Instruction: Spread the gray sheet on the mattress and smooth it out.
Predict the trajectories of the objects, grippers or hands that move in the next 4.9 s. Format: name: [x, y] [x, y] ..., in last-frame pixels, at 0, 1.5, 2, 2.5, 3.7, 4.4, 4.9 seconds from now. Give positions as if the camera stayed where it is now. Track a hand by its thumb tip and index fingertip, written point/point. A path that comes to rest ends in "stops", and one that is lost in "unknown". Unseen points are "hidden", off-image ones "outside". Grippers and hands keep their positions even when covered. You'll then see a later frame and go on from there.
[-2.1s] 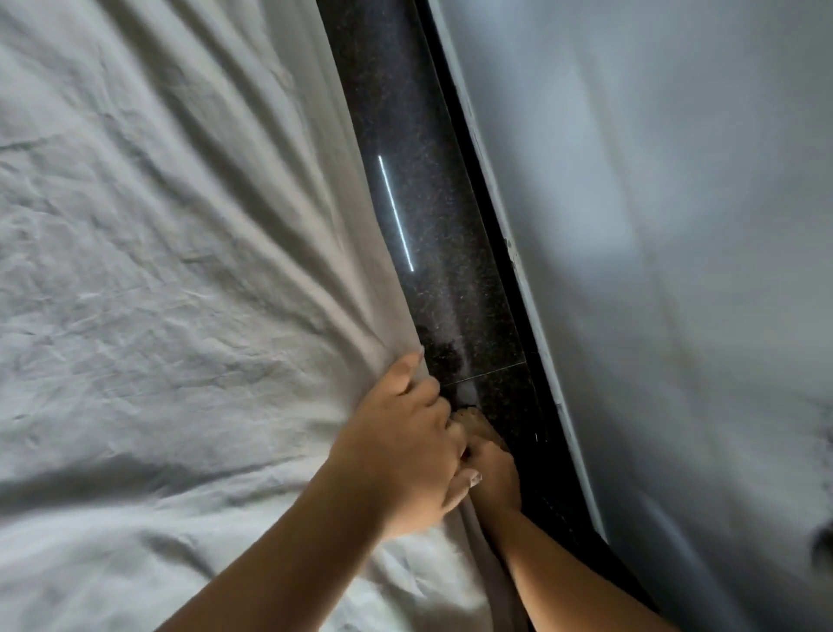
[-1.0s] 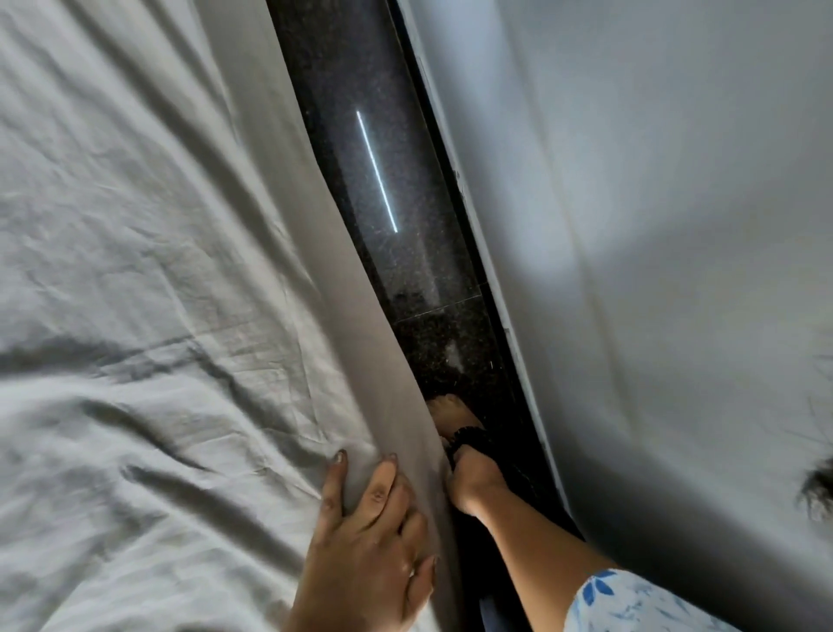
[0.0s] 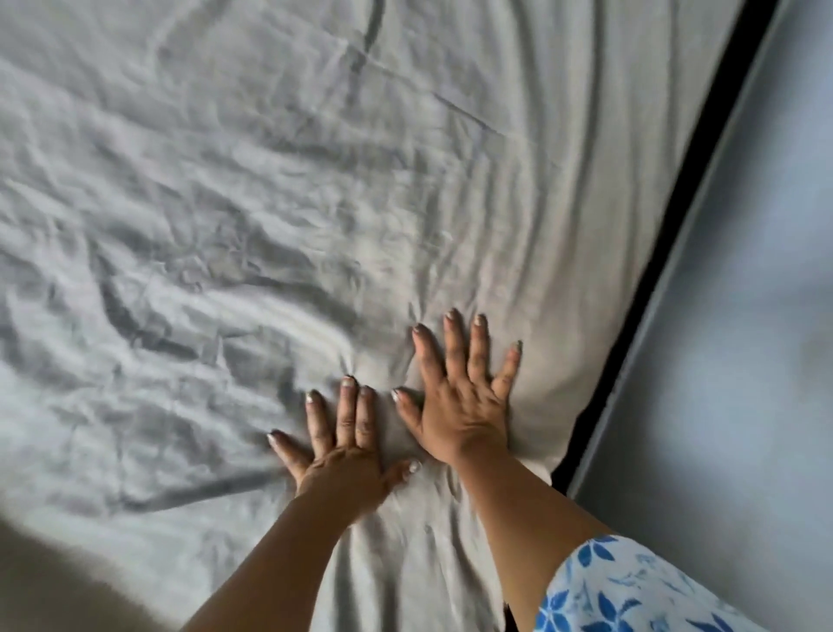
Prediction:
gray bed sheet: [338, 261] [184, 631] outside outside outside outside outside
left hand: [421, 457]/[356, 385] outside outside outside outside outside outside
right hand: [401, 391]/[427, 327] [353, 565]/[338, 495] outside outside outside outside outside

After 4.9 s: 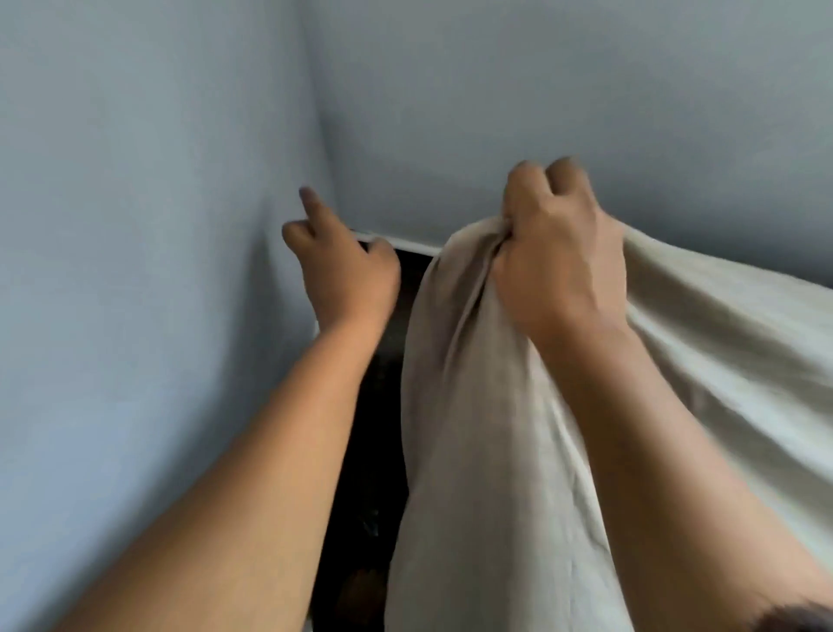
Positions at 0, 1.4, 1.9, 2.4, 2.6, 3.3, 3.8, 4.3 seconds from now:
gray bed sheet: [547, 443] [740, 569] [773, 528] [730, 486] [704, 497] outside outside outside
right hand: [532, 227]/[518, 205] [542, 500]/[551, 449] [572, 540]/[594, 473] [516, 495]/[559, 429] [501, 481]/[551, 409] outside outside outside

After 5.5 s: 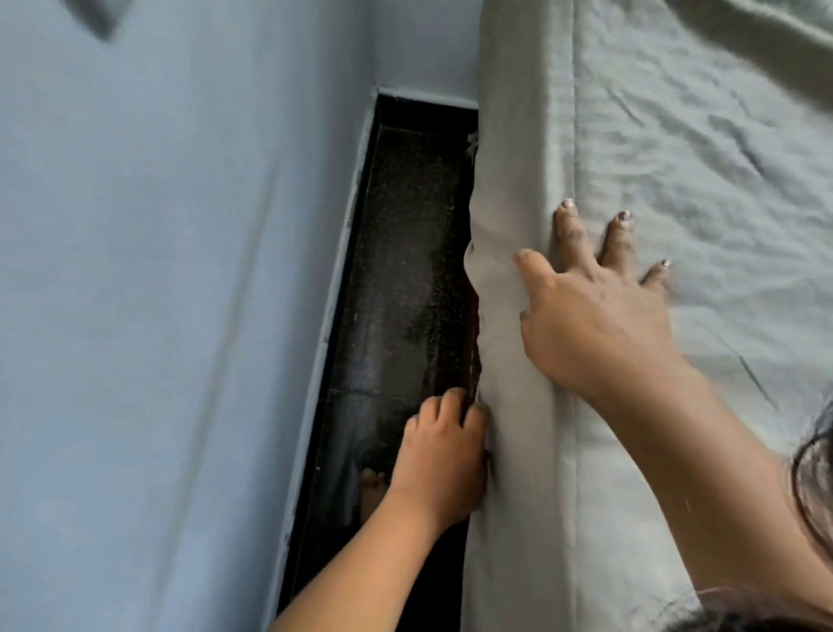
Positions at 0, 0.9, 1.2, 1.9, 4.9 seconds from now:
gray bed sheet: [690, 287] [732, 594] [672, 390] [609, 438] outside
right hand: [534, 302]/[524, 269] [539, 549]/[534, 460] [564, 546]/[533, 516] [559, 596]/[553, 571] outside

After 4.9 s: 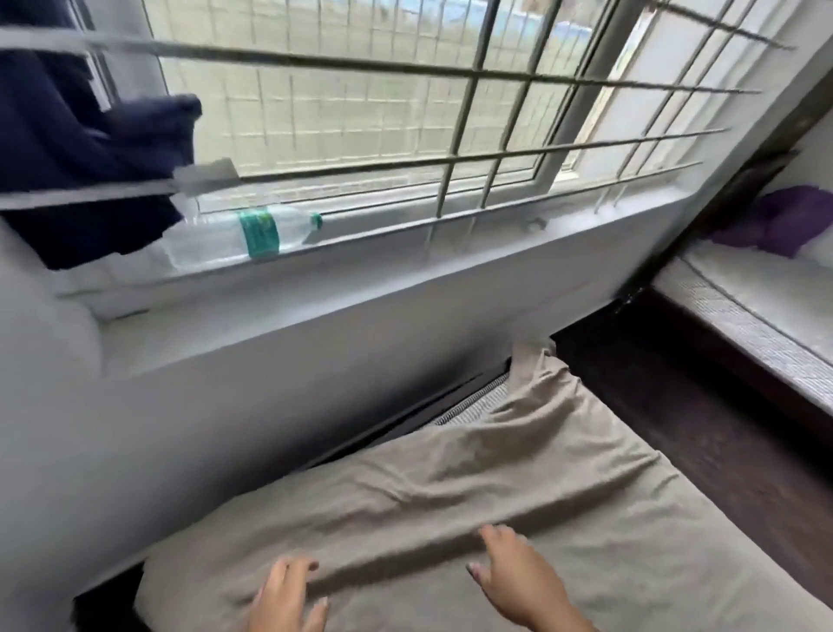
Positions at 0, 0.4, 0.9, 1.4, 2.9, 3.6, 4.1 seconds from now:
gray bed sheet: [521, 502] [422, 516] [433, 526] [423, 519] [407, 514] [339, 554] [319, 543]
left hand: [335, 590]/[322, 553] [346, 502]/[349, 476] [355, 481]/[347, 471] [340, 476]/[345, 471] [298, 578]/[270, 556] [250, 500]/[226, 496] [237, 512]/[247, 498]
right hand: [463, 556]/[475, 533] [456, 458]/[447, 448] [468, 452]/[458, 436] [454, 429]/[444, 414] [326, 522]/[338, 480] [324, 452]/[332, 442] [323, 469]/[331, 463]

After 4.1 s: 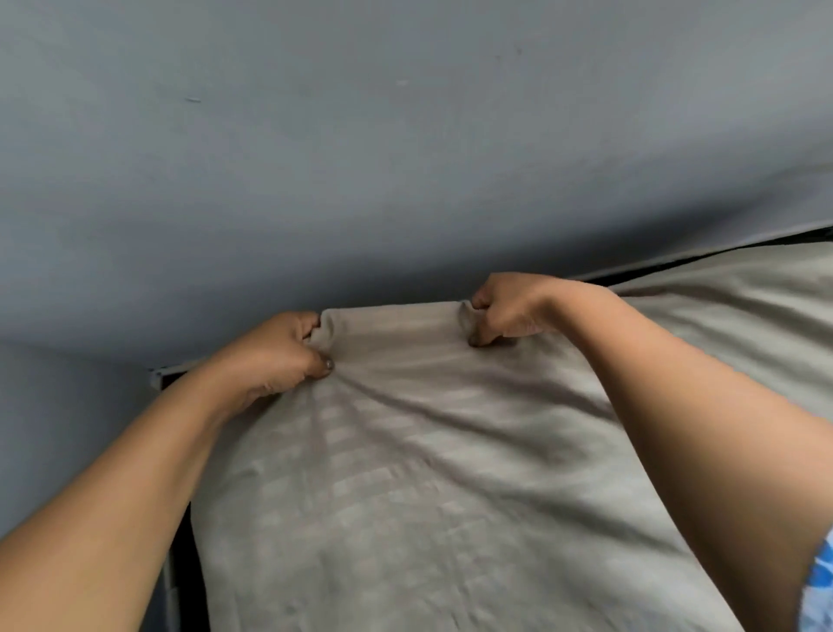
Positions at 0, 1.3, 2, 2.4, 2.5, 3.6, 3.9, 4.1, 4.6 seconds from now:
gray bed sheet: [456, 469] [470, 505] [790, 509] [791, 452] [777, 421] [764, 404] [755, 391] [753, 389] [769, 426]
left hand: [327, 369]/[346, 354] [338, 455]/[316, 399] [754, 469]/[743, 368] [748, 466]/[733, 368] [744, 455]/[728, 357] [737, 451]/[730, 361] [737, 450]/[729, 361] [731, 446]/[724, 358] [739, 432]/[726, 350]
right hand: [474, 342]/[491, 338] [521, 358]/[543, 344] outside outside outside [800, 242]/[807, 235] outside [796, 231]/[807, 215] [768, 315]/[793, 281]

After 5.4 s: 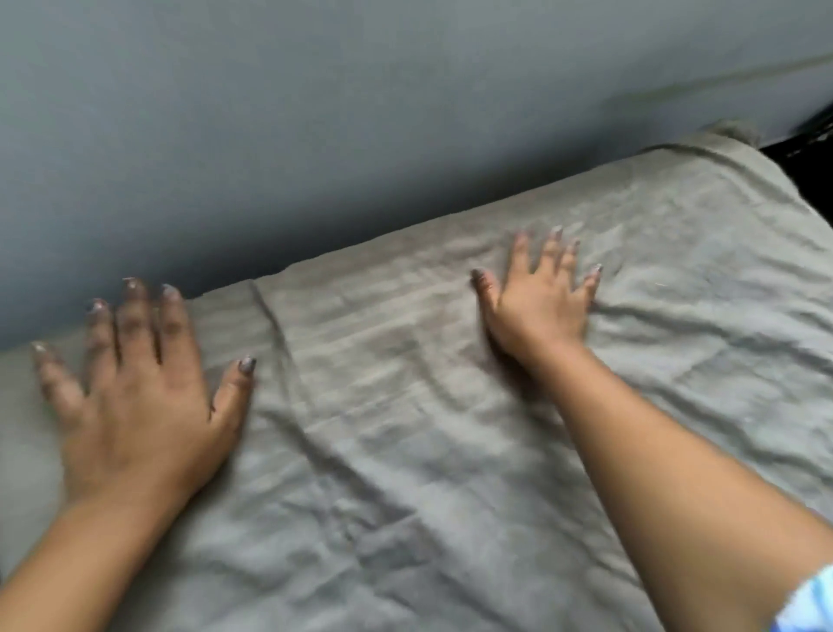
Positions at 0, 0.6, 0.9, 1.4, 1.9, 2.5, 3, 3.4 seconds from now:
gray bed sheet: [429, 430] [391, 459] [492, 401] [565, 384] [611, 323] [606, 295] [610, 306] [647, 334]
left hand: [247, 349]/[170, 297] [90, 482]/[0, 426] [395, 428]/[364, 350] [551, 345]/[518, 277] [576, 340]/[548, 269] [571, 334]/[544, 269] [562, 333]/[535, 269] [573, 333]/[536, 273]
right hand: [481, 266]/[525, 224] [445, 321]/[467, 260] [371, 416]/[363, 338] [538, 288]/[540, 230] [639, 241]/[652, 193] [687, 195]/[711, 156] [672, 220]/[702, 176] [687, 253]/[742, 230]

